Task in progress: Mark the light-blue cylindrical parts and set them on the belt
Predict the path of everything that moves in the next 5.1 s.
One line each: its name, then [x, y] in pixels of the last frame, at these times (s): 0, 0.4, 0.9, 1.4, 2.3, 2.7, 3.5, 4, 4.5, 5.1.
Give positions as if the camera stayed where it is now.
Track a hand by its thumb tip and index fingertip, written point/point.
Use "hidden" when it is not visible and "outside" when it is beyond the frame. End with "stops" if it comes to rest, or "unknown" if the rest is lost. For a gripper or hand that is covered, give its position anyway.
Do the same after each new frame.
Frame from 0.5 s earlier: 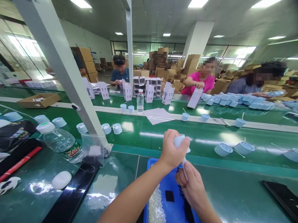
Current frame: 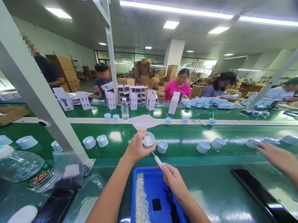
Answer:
white marker pen: [159, 162] [166, 164] [157, 171] [158, 174] [170, 172] [167, 172] [163, 172] [163, 176] [163, 181] [162, 176]
light-blue cylindrical part: [149, 139] [141, 149] stops
light-blue cylindrical part: [102, 141] [102, 141] [111, 141] [129, 146] [127, 144] [129, 145] [128, 144] [128, 143] [131, 137] [144, 138]
left hand: [154, 145]/[144, 139] [144, 153]/[145, 143] [119, 142]/[117, 146] [134, 146]/[129, 145] [130, 141]/[127, 143] [130, 142]/[125, 144] [130, 140]/[125, 142] [130, 138]/[126, 141] [134, 131]/[130, 134] [144, 132]/[143, 134]
right hand: [161, 163]/[156, 170] [165, 164]/[165, 164] [158, 169]/[156, 171] [155, 172]/[156, 174] [167, 167]/[171, 175] [164, 167]/[168, 174] [160, 168]/[164, 174] [160, 171]/[164, 178] [157, 178]/[162, 185] [159, 171]/[162, 178]

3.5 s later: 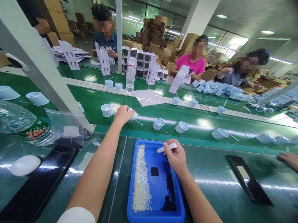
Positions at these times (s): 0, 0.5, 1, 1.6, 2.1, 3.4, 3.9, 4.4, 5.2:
white marker pen: [167, 147] [167, 151] [167, 155] [166, 150] [166, 161] [170, 137] [170, 137] [174, 144] [160, 144]
light-blue cylindrical part: [133, 115] [133, 114] [139, 106] [159, 110] [155, 108] [180, 120] [178, 120] [165, 124] [165, 124]
light-blue cylindrical part: [107, 110] [107, 110] [107, 110] [107, 110] [107, 110] [107, 110] [107, 110] [107, 110] [141, 116]
left hand: [133, 111]/[128, 113] [134, 110]/[129, 112] [142, 101]/[136, 105] [155, 104]/[152, 107] [154, 102]/[150, 106] [172, 114]/[164, 121] [174, 115]/[162, 114] [150, 115]/[147, 112] [140, 123]/[138, 118]
right hand: [165, 143]/[167, 149] [165, 146]/[168, 152] [161, 152]/[165, 159] [163, 146]/[165, 152] [159, 157]/[163, 165] [173, 143]/[166, 138] [171, 142]/[163, 139] [171, 142]/[170, 143] [160, 144]/[157, 146]

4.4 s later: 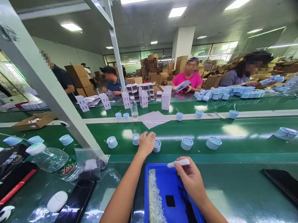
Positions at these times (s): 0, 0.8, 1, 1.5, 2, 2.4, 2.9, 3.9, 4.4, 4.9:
white marker pen: [178, 163] [166, 166] [168, 173] [173, 178] [181, 168] [181, 169] [178, 171] [168, 182] [185, 156] [184, 156]
light-blue cylindrical part: [136, 139] [143, 141] [144, 141] [146, 142] [146, 139] [146, 136] [146, 137] [152, 138] [161, 140] [161, 140]
left hand: [154, 137]/[152, 134] [148, 146]/[146, 141] [148, 148]/[146, 141] [150, 147]/[147, 140] [152, 137]/[146, 131] [152, 131]/[145, 128] [154, 132]/[147, 131] [159, 131]/[160, 133] [166, 135]/[165, 137] [168, 136]/[166, 139]
right hand: [174, 162]/[176, 163] [165, 165]/[165, 168] [166, 169]/[167, 174] [171, 173]/[172, 177] [179, 165]/[181, 170] [178, 166]/[180, 172] [174, 167]/[177, 174] [168, 179]/[168, 182] [186, 157]/[185, 153] [185, 158]/[183, 153]

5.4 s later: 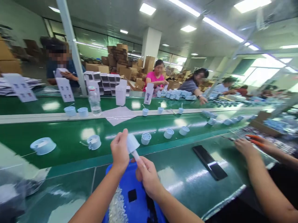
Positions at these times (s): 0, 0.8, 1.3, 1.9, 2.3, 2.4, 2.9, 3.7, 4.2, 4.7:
white marker pen: [138, 159] [139, 150] [139, 160] [139, 159] [138, 161] [135, 169] [142, 164] [147, 154] [148, 154] [140, 158]
light-blue cylindrical part: [132, 143] [128, 138] [119, 140] stops
light-blue cylindrical part: [94, 142] [94, 142] [104, 140] [105, 136] [106, 136] [106, 136] [106, 136] [124, 137] [131, 138] [136, 142]
left hand: [130, 131]/[127, 142] [123, 141]/[123, 134] [107, 144]/[106, 133] [110, 140]/[107, 130] [111, 140]/[108, 130] [112, 140]/[108, 130] [112, 140]/[109, 130] [128, 130]/[127, 134] [136, 134]/[132, 136] [138, 134]/[134, 142]
right hand: [139, 159]/[132, 164] [140, 152]/[135, 158] [136, 161]/[139, 160] [138, 158]/[138, 161] [135, 161]/[136, 164] [131, 166]/[135, 170] [138, 161]/[142, 167] [147, 157]/[147, 152] [150, 156]/[146, 149] [140, 162]/[132, 165]

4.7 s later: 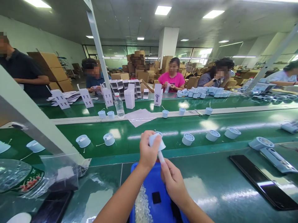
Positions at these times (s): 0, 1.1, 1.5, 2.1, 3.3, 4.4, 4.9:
white marker pen: [162, 159] [151, 164] [154, 177] [164, 161] [169, 154] [158, 161] [161, 163]
light-blue cylindrical part: [157, 142] [165, 143] stops
light-blue cylindrical part: [109, 139] [119, 138] [126, 140] [130, 134] [147, 138] [151, 145] [152, 145]
left hand: [159, 135]/[155, 142] [122, 140]/[118, 135] [131, 142]/[125, 137] [134, 132]/[126, 129] [151, 133]/[148, 136] [151, 131]/[146, 145] [155, 134]/[151, 142]
right hand: [162, 163]/[154, 165] [151, 165]/[149, 164] [151, 173]/[153, 176] [161, 159]/[164, 165] [168, 157]/[168, 151] [161, 162]/[158, 171] [162, 161]/[159, 168]

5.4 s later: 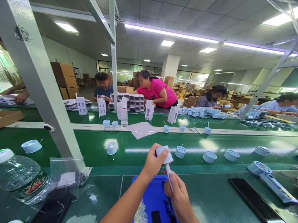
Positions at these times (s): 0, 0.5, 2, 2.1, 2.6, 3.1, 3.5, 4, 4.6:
white marker pen: [169, 176] [170, 176] [156, 178] [155, 178] [167, 183] [170, 184] [169, 184] [165, 187] [173, 170]
light-blue cylindrical part: [164, 154] [166, 155] [147, 156] stops
light-blue cylindrical part: [111, 148] [111, 148] [122, 148] [123, 148] [130, 150] [130, 149] [132, 147] [135, 142] [151, 148]
left hand: [168, 149]/[163, 153] [169, 151]/[165, 153] [128, 153]/[128, 150] [130, 153]/[129, 150] [132, 152]/[130, 147] [132, 150]/[129, 150] [134, 147]/[129, 147] [137, 141]/[132, 142] [154, 143]/[150, 147]
right hand: [171, 173]/[164, 177] [172, 174]/[164, 177] [155, 178]/[154, 178] [155, 178]/[153, 178] [163, 178]/[168, 186] [167, 177]/[171, 187] [166, 176]/[170, 187] [161, 181]/[166, 190] [172, 172]/[170, 168]

